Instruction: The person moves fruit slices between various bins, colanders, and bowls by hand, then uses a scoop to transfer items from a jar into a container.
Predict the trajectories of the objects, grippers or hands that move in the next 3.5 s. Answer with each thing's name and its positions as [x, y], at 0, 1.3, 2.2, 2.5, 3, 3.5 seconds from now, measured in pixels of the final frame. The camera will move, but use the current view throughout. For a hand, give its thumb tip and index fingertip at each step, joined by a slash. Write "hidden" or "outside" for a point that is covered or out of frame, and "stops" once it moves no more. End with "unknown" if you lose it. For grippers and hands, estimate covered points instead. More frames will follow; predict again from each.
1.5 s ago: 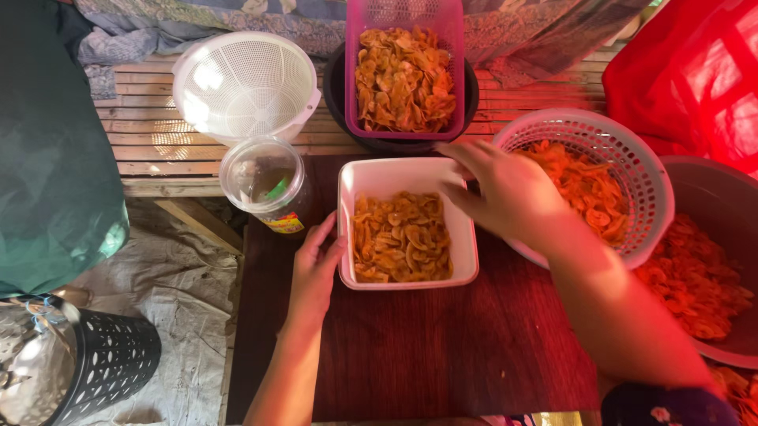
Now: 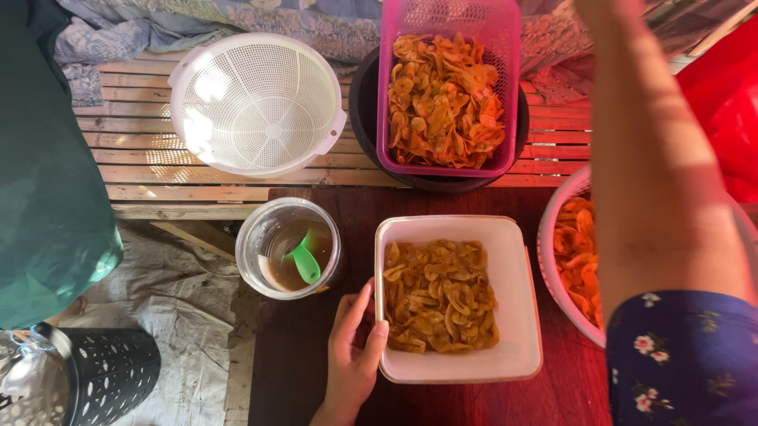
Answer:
grey round slotted colander: [580, 254] [688, 279] outside outside outside outside
left hand: [384, 324]/[373, 285] [414, 234]/[390, 183] [401, 103]/[380, 89] [396, 110]/[376, 98] [393, 115]/[374, 101] [389, 119]/[376, 105]
right hand: [542, 19]/outside [737, 279]/[747, 248] outside outside outside outside

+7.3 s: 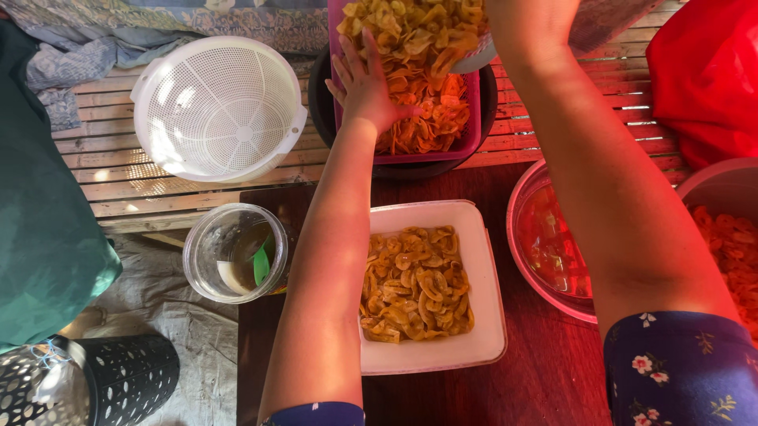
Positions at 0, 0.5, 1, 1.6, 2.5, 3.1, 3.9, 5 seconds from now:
grey round slotted colander: hidden hidden [479, 24] [496, 18] [495, 13] [459, 11] outside [676, 18]
left hand: [419, 112]/[362, 28] [418, 111]/[366, 27] [416, 111]/[363, 27] [416, 110]/[363, 27] [413, 103]/[358, 24] [399, 107]/[376, 24] [416, 104]/[429, 51] [462, 78]/[421, 35]

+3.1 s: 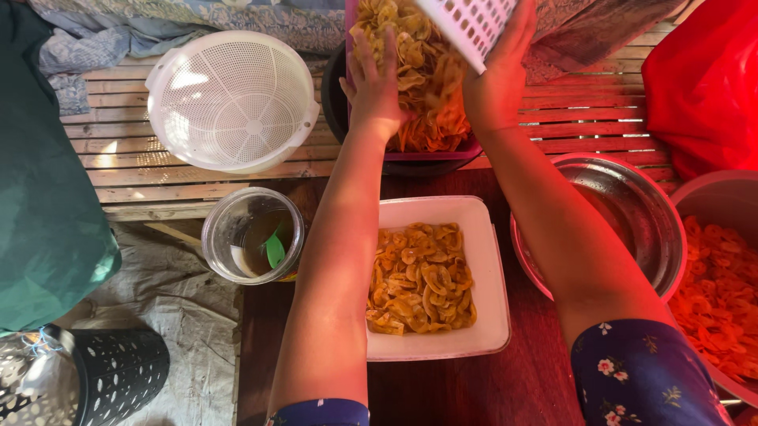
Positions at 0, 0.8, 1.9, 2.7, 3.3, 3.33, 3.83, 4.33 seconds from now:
grey round slotted colander: [471, 24] [503, 14] [673, 41] [368, 61] [42, 111] [33, 120] outside outside
stainless steel bowl: [598, 232] [598, 232] [598, 232] [583, 209] [616, 160] [618, 154] [459, 110] [300, 131]
left hand: [408, 113]/[391, 32] [425, 109]/[441, 60] [475, 84]/[437, 43] [259, 19]/[286, 24] outside/[7, 133] outside outside outside
right hand: [486, 57]/[531, 2] [519, 11]/outside [675, 71]/[641, 67] [624, 255]/[616, 249] [681, 200]/[672, 193] [686, 193]/[676, 187] [574, 107]/[562, 99] [425, 68]/[414, 60]

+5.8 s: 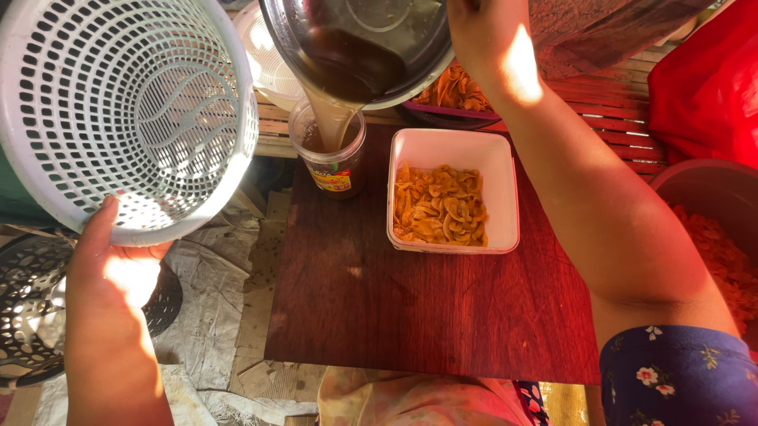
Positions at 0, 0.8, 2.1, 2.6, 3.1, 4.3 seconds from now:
grey round slotted colander: [128, 116] [128, 126] [108, 190] [114, 193] [122, 134] [623, 167]
stainless steel bowl: [365, 35] [310, 39] [260, 54] [259, 55] [363, 50] hidden
left hand: [114, 215]/[128, 191] [115, 223]/[138, 209] [106, 280]/[128, 266] [119, 276]/[137, 257] [86, 234]/[115, 213] [552, 139]/[519, 106]
right hand: outside [413, 57]/outside [398, 116]/[390, 42] [397, 117]/[389, 47] [443, 75]/[472, 26] [596, 272]/[588, 254]

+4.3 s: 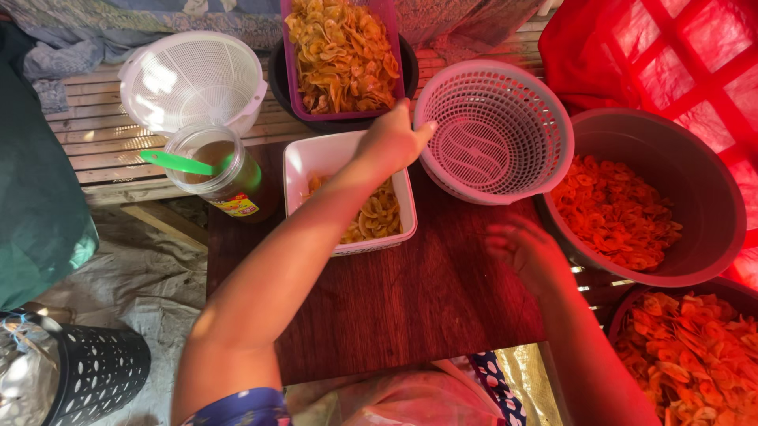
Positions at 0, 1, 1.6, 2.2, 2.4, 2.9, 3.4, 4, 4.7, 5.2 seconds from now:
grey round slotted colander: [493, 131] [482, 146] stops
white square cracker tub: [351, 193] [448, 89] [532, 48] [534, 86] [549, 87] [553, 88] [574, 74] [579, 73] [574, 71] [551, 62]
left hand: [435, 119]/[403, 95] [320, 217]/[307, 190] [438, 153]/[423, 134] [437, 152]/[425, 134] [437, 153]/[426, 137] [435, 155]/[423, 140] [434, 157]/[421, 143] [431, 159]/[417, 144] [434, 165]/[415, 144] [383, 134]/[363, 110]
right hand: [514, 230]/[507, 216] [518, 151]/[513, 92] [566, 128]/[573, 75] [579, 141]/[577, 112] [585, 127]/[593, 102] [593, 132]/[603, 110] [618, 147]/[631, 101] [624, 151]/[639, 100] [617, 146]/[631, 100] [565, 135]/[583, 85]

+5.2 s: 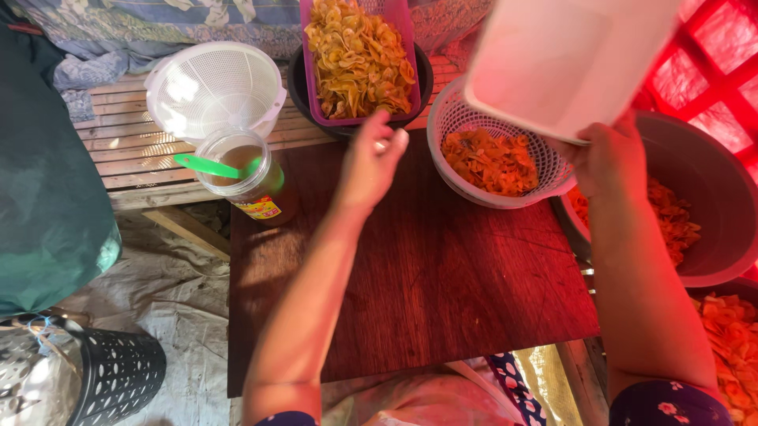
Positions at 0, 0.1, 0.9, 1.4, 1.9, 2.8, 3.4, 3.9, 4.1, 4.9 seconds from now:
white square cracker tub: [568, 62] [507, 71] [375, 202] [381, 202] [383, 195] stops
handful of banana slices: hidden hidden hidden hidden hidden [645, 181] [613, 88] [377, 194] [376, 210] [376, 210]
left hand: [402, 134]/[382, 111] [370, 130]/[348, 98] [326, 232]/[316, 207] [327, 225]/[321, 205] [329, 218]/[325, 198] [327, 215]/[322, 195] [331, 215]/[326, 195] [332, 212]/[329, 194] [332, 212]/[328, 196] [328, 213]/[320, 196]
right hand: [583, 133]/[600, 84] [543, 141]/[547, 97] [572, 180]/[593, 156] [551, 206]/[554, 181] [553, 197]/[552, 183] [646, 178]/[651, 163] [617, 85]/[611, 65] [373, 203]/[365, 157] [364, 202]/[364, 163] [592, 242]/[617, 202]

